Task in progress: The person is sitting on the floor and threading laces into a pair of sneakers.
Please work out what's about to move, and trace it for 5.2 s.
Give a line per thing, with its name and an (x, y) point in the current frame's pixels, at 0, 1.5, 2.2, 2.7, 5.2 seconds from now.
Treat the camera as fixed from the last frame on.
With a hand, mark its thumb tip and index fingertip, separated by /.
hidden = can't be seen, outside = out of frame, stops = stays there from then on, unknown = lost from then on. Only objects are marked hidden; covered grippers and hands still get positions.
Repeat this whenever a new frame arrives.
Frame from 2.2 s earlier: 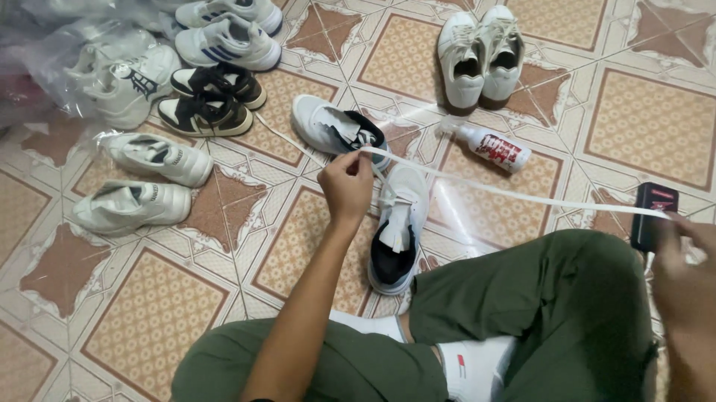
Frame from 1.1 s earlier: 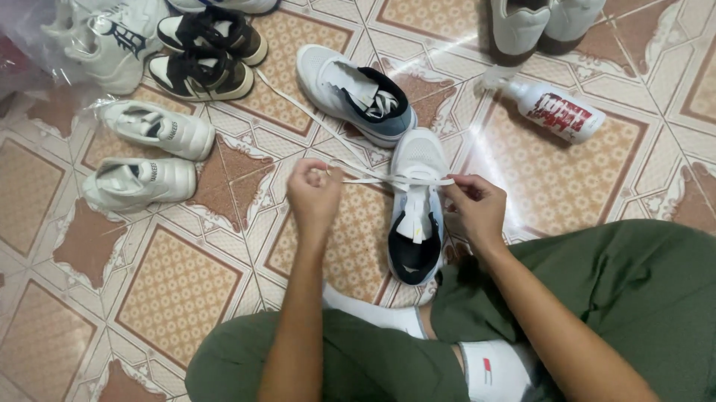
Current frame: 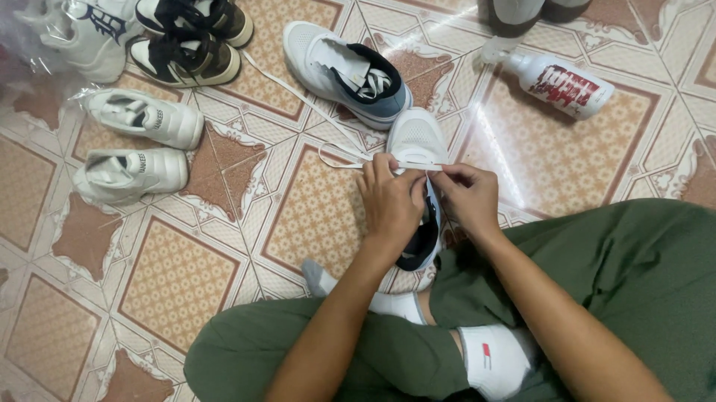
white and blue sneaker: (418, 186) (404, 206) (400, 209) (395, 207) (393, 213)
white shoelace: (397, 164) (393, 208) (388, 225) (386, 220) (357, 242)
left hand: (423, 183)/(419, 181) (377, 287)/(374, 286) (328, 330)/(331, 335) (336, 326)/(337, 331) unknown
right hand: (432, 169)/(436, 166) (420, 201)/(420, 197) (413, 200)/(412, 197) (401, 188)/(405, 181) (389, 219)/(392, 204)

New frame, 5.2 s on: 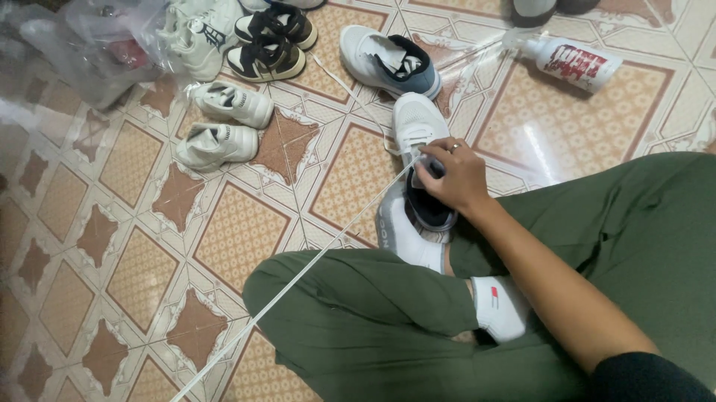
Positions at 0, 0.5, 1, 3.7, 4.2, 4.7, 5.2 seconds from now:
white and blue sneaker: (423, 160) (426, 162) (429, 158) (402, 159) (385, 161) (385, 153) (387, 148)
white shoelace: (392, 184) (396, 180) (402, 147) hidden (403, 155) (410, 151) (411, 148)
right hand: (419, 165)/(423, 153) (419, 161)/(416, 157) (454, 110)/(444, 110) unknown

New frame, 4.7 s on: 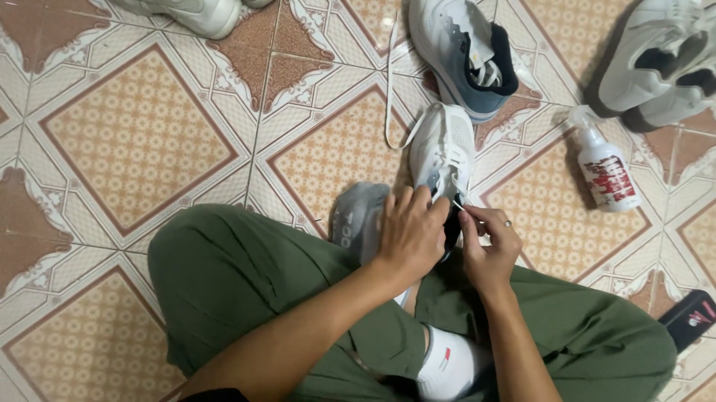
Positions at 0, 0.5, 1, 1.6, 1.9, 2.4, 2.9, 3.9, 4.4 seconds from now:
white and blue sneaker: (442, 179) (445, 172) (448, 163) (441, 167) (441, 172) (444, 175) (445, 178) (445, 190) (447, 200)
white shoelace: (451, 179) (450, 175) (452, 168) (443, 145) (442, 146) (441, 128) (448, 129) (436, 169) (437, 173)
left hand: (438, 229)/(435, 221) (426, 204)/(420, 190) (428, 188)/(427, 185) (425, 177)/(425, 191) (424, 183)/(427, 194) (426, 183)/(425, 195) (426, 186)/(422, 179) (422, 179)/(428, 171) (418, 183)/(429, 173)
right hand: (464, 211)/(465, 205) (466, 203)/(467, 199) (471, 197)/(474, 191) (459, 160)/(448, 169) (453, 152)/(450, 168) (431, 161)/(440, 170) (449, 172)/(441, 176) (426, 177)/(427, 178) (436, 187)/(440, 187)

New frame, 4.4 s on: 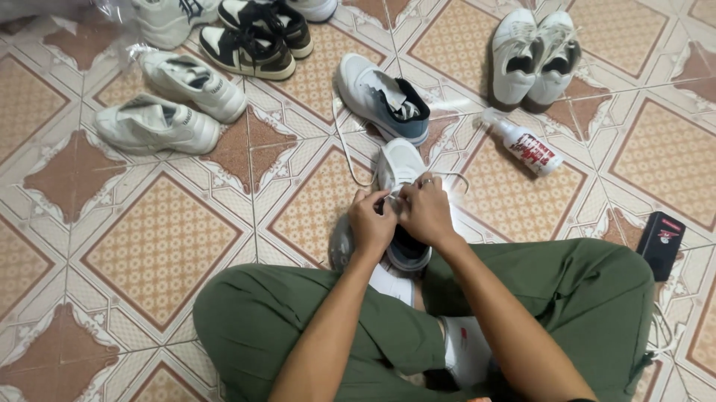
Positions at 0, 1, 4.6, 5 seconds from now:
white shoelace: (395, 190) (405, 207) (436, 198) (369, 180)
left hand: (382, 202)/(387, 191) (380, 206)/(387, 195) (399, 190)/(398, 185) (334, 155)/(338, 152)
right hand: (400, 201)/(403, 201) (448, 234)/(451, 238) (696, 192)/(611, 209) (395, 177)/(384, 170)

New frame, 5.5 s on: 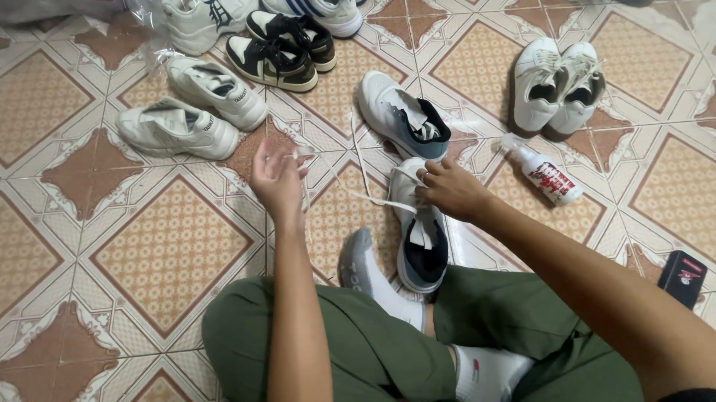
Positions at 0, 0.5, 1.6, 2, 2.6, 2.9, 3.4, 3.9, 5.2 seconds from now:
white shoelace: (386, 203) (424, 196) (444, 183) (421, 190) (413, 198) (413, 201) (417, 204) (422, 200) (428, 228)
left hand: (296, 158)/(268, 141) (417, 202)/(413, 186) (407, 178)/(410, 174) (382, 172)/(380, 165) (421, 209)/(416, 214) (436, 222)/(436, 219) (437, 221)/(437, 214) (436, 219)/(436, 213) (430, 306)/(431, 308)
right hand: (429, 197)/(421, 192) (462, 198)/(462, 195) (656, 243)/(671, 244) (571, 243)/(566, 236) (472, 197)/(479, 193) (465, 206)/(467, 206) (445, 213)/(450, 213) (434, 212)/(440, 211) (453, 238)/(447, 240)

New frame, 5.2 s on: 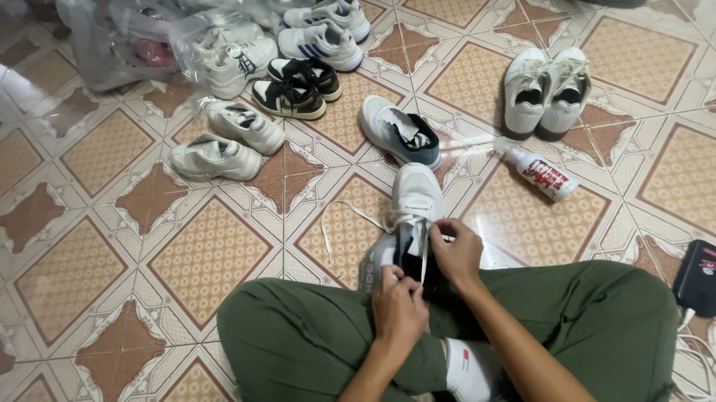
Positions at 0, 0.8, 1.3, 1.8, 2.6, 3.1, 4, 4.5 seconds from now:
white shoelace: (412, 218) (411, 212) (404, 212) (409, 209) (419, 214) (424, 226) (422, 244) (421, 247)
left hand: (417, 288)/(419, 290) (418, 283)/(417, 287) (381, 331)/(381, 343) (430, 241)/(422, 230) (426, 241)/(421, 245) (411, 295)/(411, 304) (391, 365)/(393, 380) (382, 379)/(382, 396)
right hand: (434, 225)/(431, 228) (422, 209)/(423, 216) (426, 218)/(428, 214) (433, 207)/(433, 207) (443, 206)/(440, 203) (436, 223)/(432, 217) (435, 222)/(434, 217) (442, 220)/(438, 213)

